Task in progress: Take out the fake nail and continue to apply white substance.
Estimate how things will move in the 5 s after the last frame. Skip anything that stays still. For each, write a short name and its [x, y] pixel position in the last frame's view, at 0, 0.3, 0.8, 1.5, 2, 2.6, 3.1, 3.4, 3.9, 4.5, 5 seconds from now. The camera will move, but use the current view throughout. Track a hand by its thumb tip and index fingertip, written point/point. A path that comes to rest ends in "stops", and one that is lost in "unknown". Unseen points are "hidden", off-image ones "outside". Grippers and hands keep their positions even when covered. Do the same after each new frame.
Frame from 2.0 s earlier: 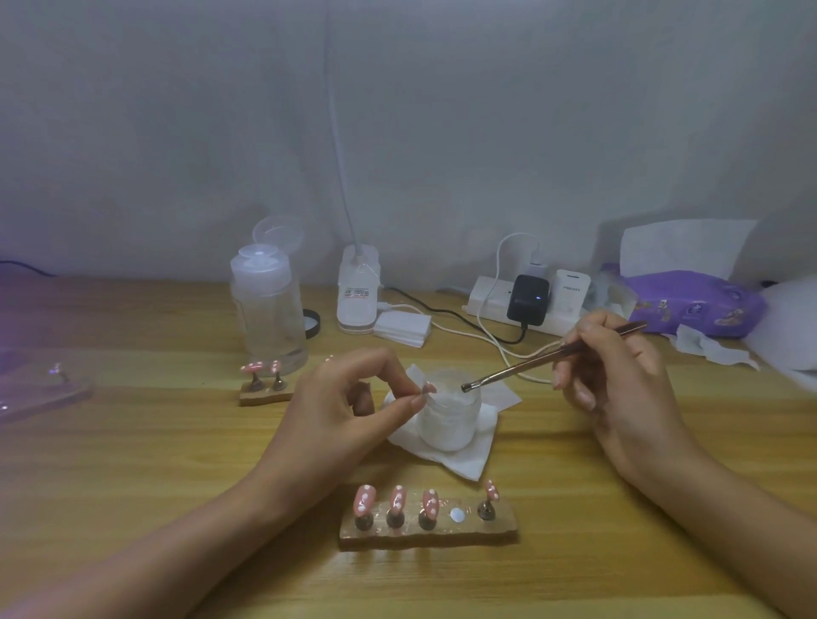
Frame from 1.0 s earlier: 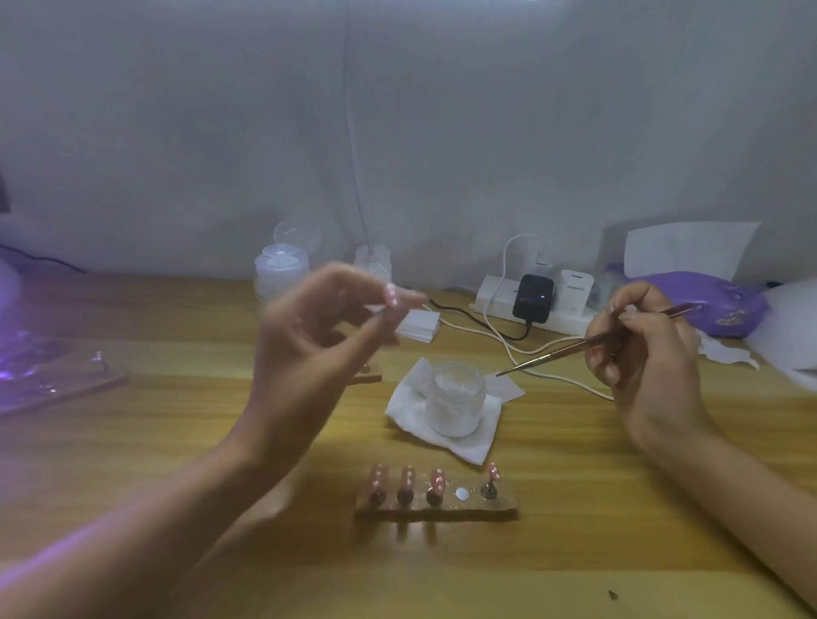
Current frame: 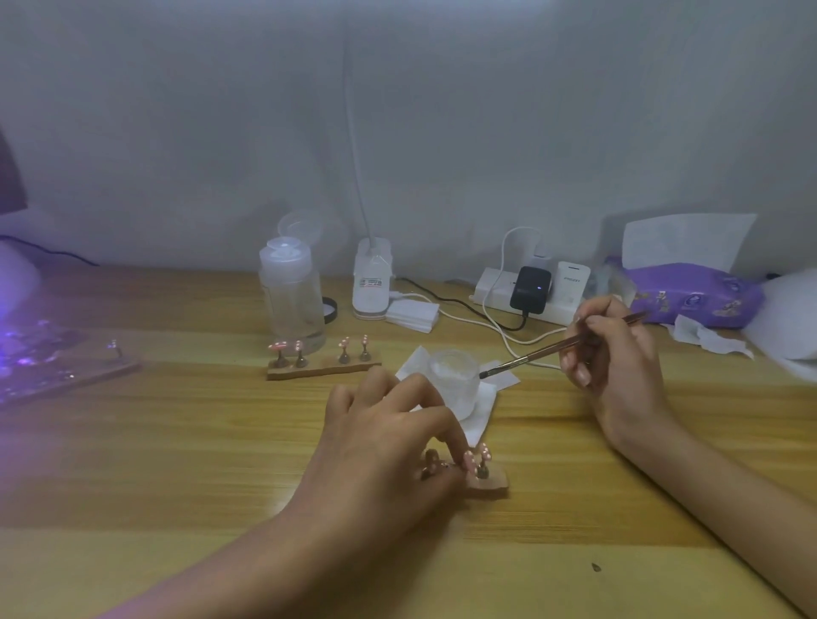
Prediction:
thin brown nail brush: [564, 345] [564, 344] [566, 339] [519, 322] [517, 332] [518, 328] [530, 336] [515, 342] [520, 340] [516, 343] [502, 340]
small pink fake nail on metal stand: [484, 462] [484, 462] [495, 470] [416, 334] [414, 343] [423, 354] [426, 364] stops
left hand: [482, 463]/[473, 448] [497, 465]/[487, 431] [488, 495]/[476, 479] [424, 344]/[425, 345] [409, 352]/[416, 339] [420, 362]/[416, 354] [422, 369]/[419, 362] [422, 371]/[419, 366] stops
right hand: [581, 319]/[580, 322] [581, 318]/[582, 323] [594, 315]/[594, 312] [528, 281]/[527, 311] [530, 296]/[528, 323] [527, 287]/[525, 319] [558, 304]/[550, 327] [545, 311]/[534, 333] [548, 310]/[540, 333] [547, 312]/[538, 333] [499, 314]/[501, 336]

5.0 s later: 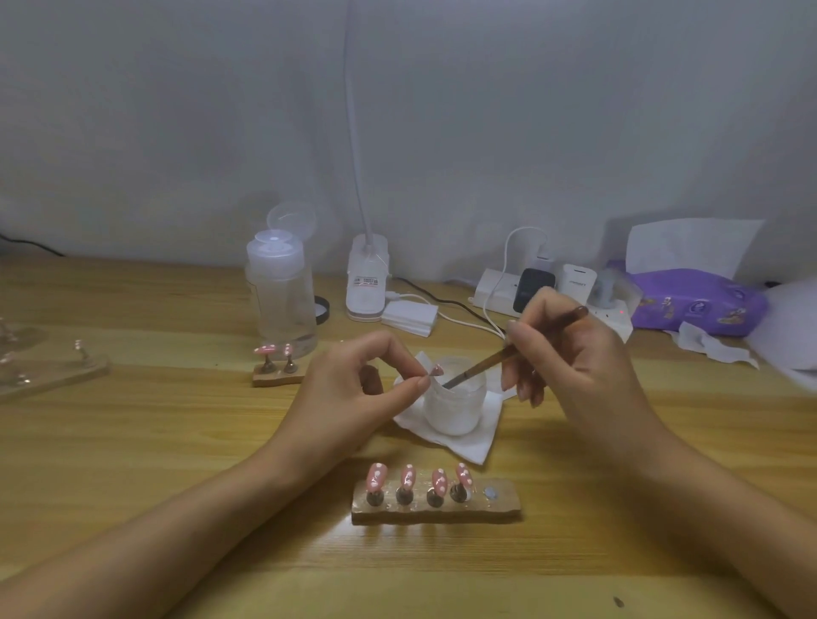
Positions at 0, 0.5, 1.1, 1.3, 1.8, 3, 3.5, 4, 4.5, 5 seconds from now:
thin brown nail brush: [514, 348] [543, 346] [527, 354] stops
right hand: [511, 320]/[513, 343] [570, 312]/[566, 336] [559, 320]/[547, 342] stops

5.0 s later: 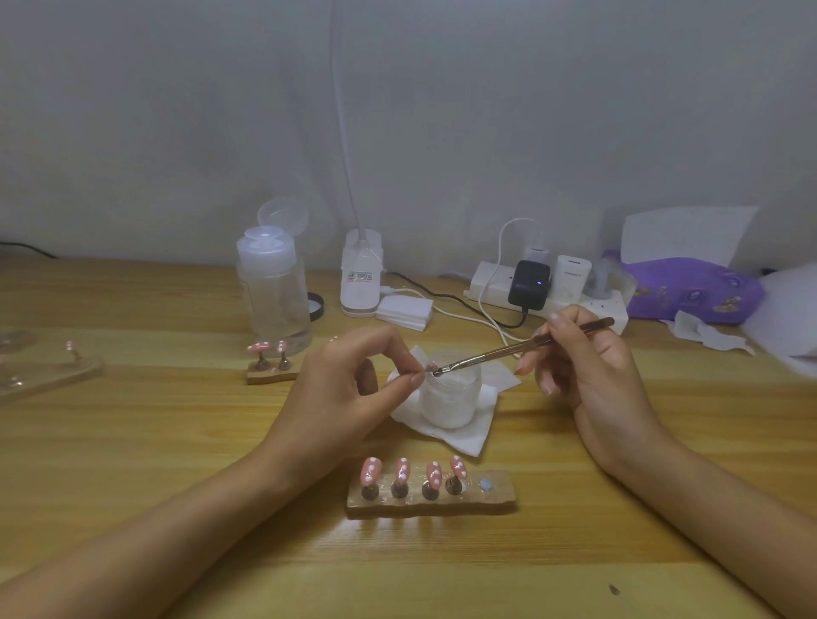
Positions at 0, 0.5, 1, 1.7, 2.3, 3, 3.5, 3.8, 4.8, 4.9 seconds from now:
thin brown nail brush: [523, 346] [528, 343] [526, 340] [520, 344] [520, 344] [522, 345] [522, 344] [522, 343] [583, 341] [594, 345]
right hand: [557, 310]/[544, 333] [563, 308]/[550, 331] [561, 303]/[551, 330] [555, 308]/[539, 332] [556, 307]/[539, 331] [554, 309]/[541, 332] [556, 308]/[543, 331] [558, 307]/[544, 333] [597, 315]/[596, 309] [605, 313]/[607, 305]

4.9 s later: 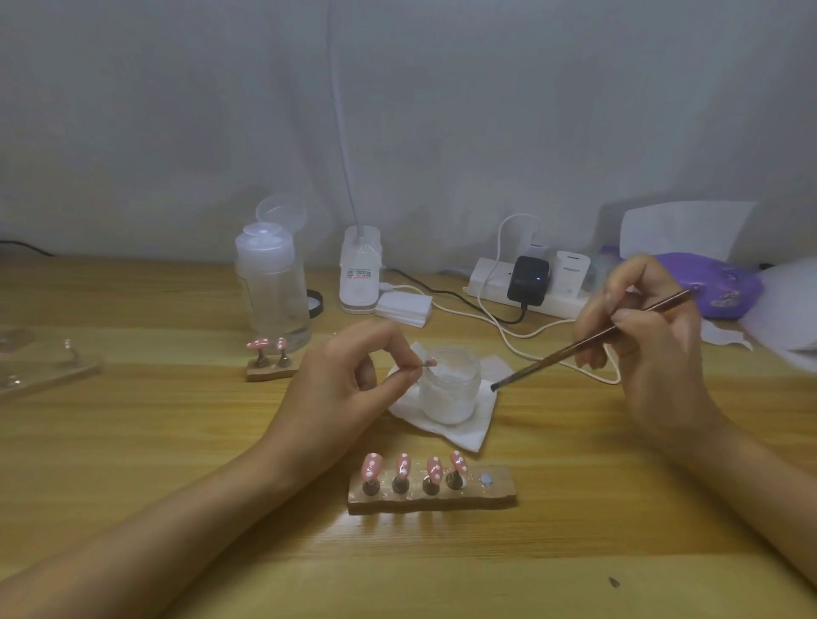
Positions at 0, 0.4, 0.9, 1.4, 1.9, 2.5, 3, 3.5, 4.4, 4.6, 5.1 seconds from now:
thin brown nail brush: [592, 340] [524, 335] [517, 340] [516, 339] [518, 338] [518, 340] [520, 339] [541, 274] [458, 279] [509, 374] [488, 391]
small pink fake nail on metal stand: [428, 364] [428, 364] [428, 365] [427, 364] [428, 365] [427, 363] [427, 363] [420, 347] [466, 352] [516, 444] [494, 469]
left hand: [417, 373]/[416, 372] [419, 372]/[418, 369] [415, 372]/[413, 370] [415, 372]/[412, 369] [416, 372]/[414, 370] [417, 373]/[414, 372] [421, 374]/[415, 375] [415, 356]/[401, 338] [380, 302]/[400, 356] [316, 274]/[349, 341] [292, 274]/[336, 319]
right hand: [603, 308]/[605, 300] [559, 302]/[548, 326] [551, 303]/[537, 329] [553, 301]/[536, 325] [553, 304]/[538, 328] [552, 306]/[536, 331] [559, 302]/[543, 329] [571, 277]/[538, 247] [446, 370]/[455, 368] [499, 466]/[511, 458] [472, 497]/[487, 475]

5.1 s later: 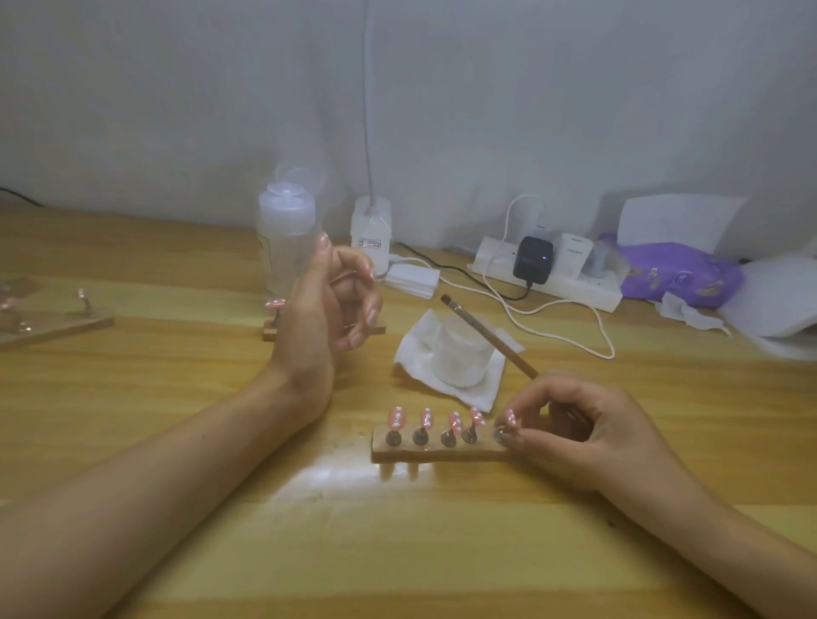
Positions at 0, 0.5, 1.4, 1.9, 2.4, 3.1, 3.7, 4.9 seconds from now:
thin brown nail brush: [508, 354] [605, 264] [586, 314] [606, 317] [643, 296] [636, 381] [629, 382] [547, 428]
pink fake nail on metal stand: [474, 426] [474, 426] [474, 426] [474, 426] [474, 426] [474, 426] [474, 426] [496, 460]
small pink fake nail on metal stand: [507, 426] [505, 431] [505, 431] [505, 431] [505, 431] [505, 431] [505, 431] [534, 457]
wooden holder with pink fake nails: [447, 445] [447, 445] [447, 445] [447, 445] [447, 445] [450, 442] [452, 444] [469, 477]
left hand: [324, 234]/[367, 279] [455, 353]/[437, 212] [463, 386]/[474, 261] [463, 379]/[468, 264] [424, 371]/[456, 252] [417, 460]/[395, 432] [410, 455]/[398, 432] [419, 494]/[405, 470]
right hand: [491, 448]/[505, 429] [694, 286]/[628, 258] [600, 301]/[591, 309] [613, 317]/[595, 315] [674, 267]/[623, 271] [628, 373]/[605, 369] [621, 370]/[600, 367] [490, 475]/[496, 459]

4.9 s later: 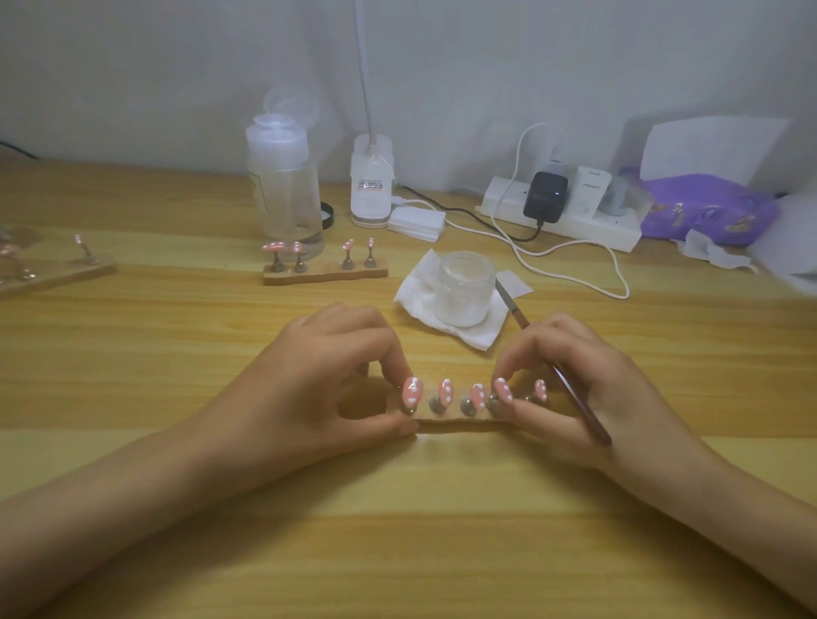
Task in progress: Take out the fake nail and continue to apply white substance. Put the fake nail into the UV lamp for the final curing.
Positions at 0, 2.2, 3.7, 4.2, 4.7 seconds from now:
thin brown nail brush: [553, 362] [558, 333] [554, 357] stops
pink fake nail on metal stand: [499, 396] [498, 395] outside stops
small pink fake nail on metal stand: [539, 392] [539, 402] outside stops
wooden holder with pink fake nails: [470, 408] [470, 407] [814, 302] stops
left hand: [419, 424]/[405, 402] [419, 412]/[412, 388] [779, 394]/[733, 311] [754, 387]/[725, 314] [763, 383]/[724, 313]
right hand: [490, 406]/[497, 391] [517, 379]/[474, 381] outside unknown

